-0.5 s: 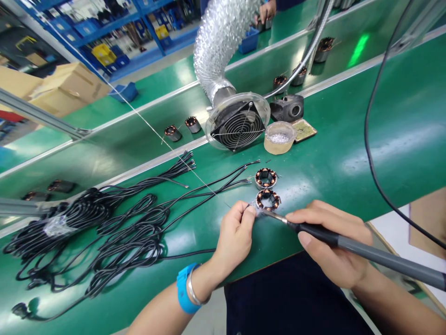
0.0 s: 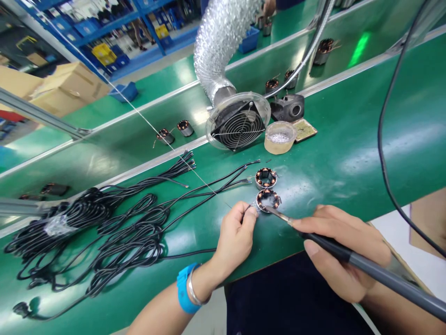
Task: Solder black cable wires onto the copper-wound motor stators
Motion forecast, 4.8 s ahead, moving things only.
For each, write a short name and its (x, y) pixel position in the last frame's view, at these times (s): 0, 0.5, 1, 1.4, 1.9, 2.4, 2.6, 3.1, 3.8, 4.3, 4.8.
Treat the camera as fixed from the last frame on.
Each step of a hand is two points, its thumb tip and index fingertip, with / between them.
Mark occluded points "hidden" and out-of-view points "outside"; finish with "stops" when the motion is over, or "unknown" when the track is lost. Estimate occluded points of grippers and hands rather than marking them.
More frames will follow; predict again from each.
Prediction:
soldering iron: (354, 259) (356, 244) (332, 161) (298, 214) (288, 212) (281, 223) (288, 224) (293, 184) (273, 198) (278, 200) (281, 201)
copper-wound motor stator: (268, 201) (268, 201) (268, 201) (266, 201) (263, 201) (263, 220) (266, 223) (273, 236) stops
copper-wound motor stator: (266, 178) (266, 178) (266, 178) (266, 178) (266, 178) (266, 178) (266, 178) (265, 177) (252, 198) (261, 199) (264, 196)
black power cable: (187, 253) (187, 253) (187, 253) (179, 255) (173, 253) (182, 257) (173, 256) (226, 280) stops
left hand: (253, 207)/(252, 220) (253, 206)/(252, 219) (253, 207)/(253, 220) (247, 205)/(246, 215) (253, 205)/(255, 213) (256, 238)/(260, 226) (244, 235)/(258, 220) (252, 181)/(257, 176) (239, 201)/(235, 211) (244, 201)/(234, 213) (248, 206)/(240, 214)
right hand: (309, 237)/(293, 227) (312, 226)/(301, 215) (305, 154)/(302, 143) (272, 206)/(271, 200) (265, 207)/(259, 201) (264, 211)/(256, 210) (267, 214)/(262, 207) (276, 191)/(272, 174) (264, 207)/(253, 188) (265, 209)/(259, 191) (264, 206)/(261, 189)

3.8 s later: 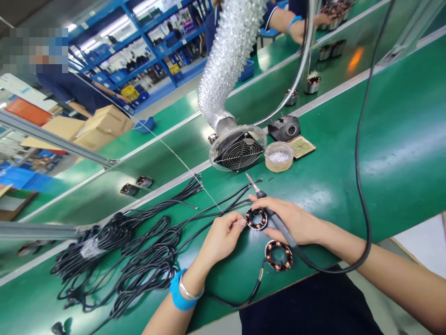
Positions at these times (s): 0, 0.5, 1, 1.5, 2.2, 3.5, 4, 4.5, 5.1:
soldering iron: (276, 218) (281, 220) (284, 221) (284, 223) (285, 222) (287, 224) (279, 223) (273, 231) (277, 215)
copper-wound motor stator: (256, 219) (264, 220) (267, 217) (267, 217) (267, 217) (265, 220) (258, 225) (256, 226) (254, 222)
black power cable: (197, 234) (197, 234) (197, 234) (197, 234) (197, 234) (186, 252) (176, 265) (185, 260) (183, 256)
left hand: (245, 221)/(242, 231) (249, 222)/(241, 234) (253, 227)/(247, 235) (258, 211)/(251, 223) (254, 219)/(252, 220) (247, 220)/(255, 227) (243, 225)/(250, 235) (237, 217)/(243, 222) (253, 221)/(252, 229)
right hand: (269, 227)/(255, 209) (269, 229)/(261, 212) (268, 226)/(264, 210) (269, 225)/(263, 210) (271, 226)/(264, 211) (261, 223)/(257, 213) (251, 221)/(248, 211) (246, 222)/(246, 210) (253, 213)/(243, 207)

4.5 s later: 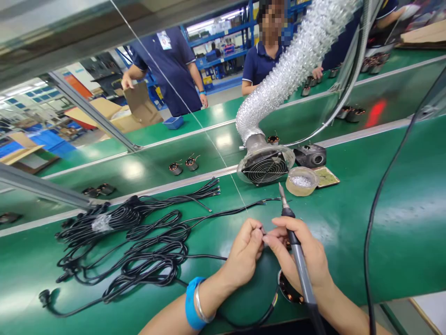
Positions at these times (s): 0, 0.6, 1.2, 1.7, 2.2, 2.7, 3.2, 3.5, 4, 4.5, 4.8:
soldering iron: (298, 251) (304, 236) (307, 242) (357, 261) (351, 253) (346, 258) (351, 268) stops
copper-wound motor stator: (282, 242) (281, 237) (284, 235) (290, 230) stops
left hand: (261, 228)/(260, 236) (273, 237)/(267, 245) (275, 229)/(267, 238) (268, 226)/(263, 234) stops
right hand: (269, 235)/(272, 224) (276, 229)/(270, 220) (281, 230)/(281, 222) (317, 242)/(307, 225) (314, 239)/(306, 232) (309, 245)/(302, 235) (315, 252)/(305, 240) stops

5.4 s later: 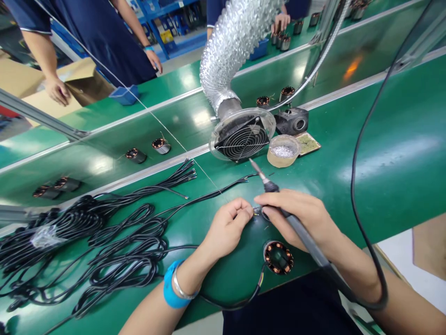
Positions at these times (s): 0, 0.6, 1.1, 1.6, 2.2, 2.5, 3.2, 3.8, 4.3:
soldering iron: (296, 225) (295, 229) (347, 248) (340, 251) (348, 262) (352, 261) (293, 240) (297, 250) (298, 248)
copper-wound motor stator: (272, 212) (272, 213) (273, 211) (273, 211) (273, 211) (273, 211) (269, 223) (268, 213) (272, 213)
black power cable: (183, 247) (182, 249) (184, 249) (185, 249) (186, 249) (186, 249) (183, 254) (180, 254) (179, 257)
left hand: (253, 208)/(250, 218) (256, 206)/(246, 219) (251, 206)/(248, 219) (252, 207)/(247, 221) (253, 207)/(248, 221) (254, 207)/(249, 221) (259, 218)/(257, 232) (259, 220)/(254, 228) (266, 217)/(259, 230)
right hand: (269, 209)/(257, 202) (270, 214)/(260, 208) (306, 232)/(293, 221) (301, 237)/(287, 228) (307, 241)/(293, 229) (309, 239)/(295, 227) (269, 222)/(258, 220) (272, 232)/(261, 225) (273, 225)/(267, 223)

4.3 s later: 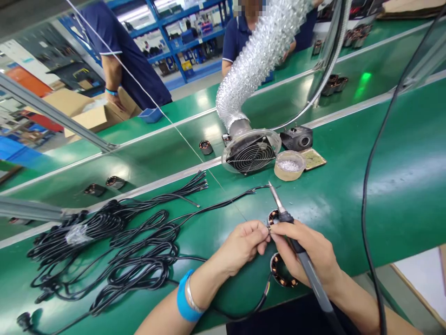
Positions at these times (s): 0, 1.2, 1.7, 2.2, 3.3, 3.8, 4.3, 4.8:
soldering iron: (303, 256) (308, 229) (334, 249) (358, 244) (362, 268) (367, 266) (335, 238) (295, 232)
black power cable: (192, 258) (198, 255) (200, 254) (201, 253) (203, 253) (204, 252) (200, 253) (191, 255)
left hand: (273, 226)/(266, 240) (270, 219)/(262, 233) (266, 222)/(262, 233) (262, 225)/(261, 234) (264, 221)/(260, 236) (265, 222)/(260, 236) (264, 220)/(263, 234) (260, 222)/(254, 230)
right hand: (280, 234)/(273, 230) (278, 220)/(279, 211) (301, 231)/(292, 215) (317, 236)/(309, 228) (321, 253)/(306, 244) (324, 248)/(311, 240) (305, 221)/(304, 203) (276, 221)/(272, 219)

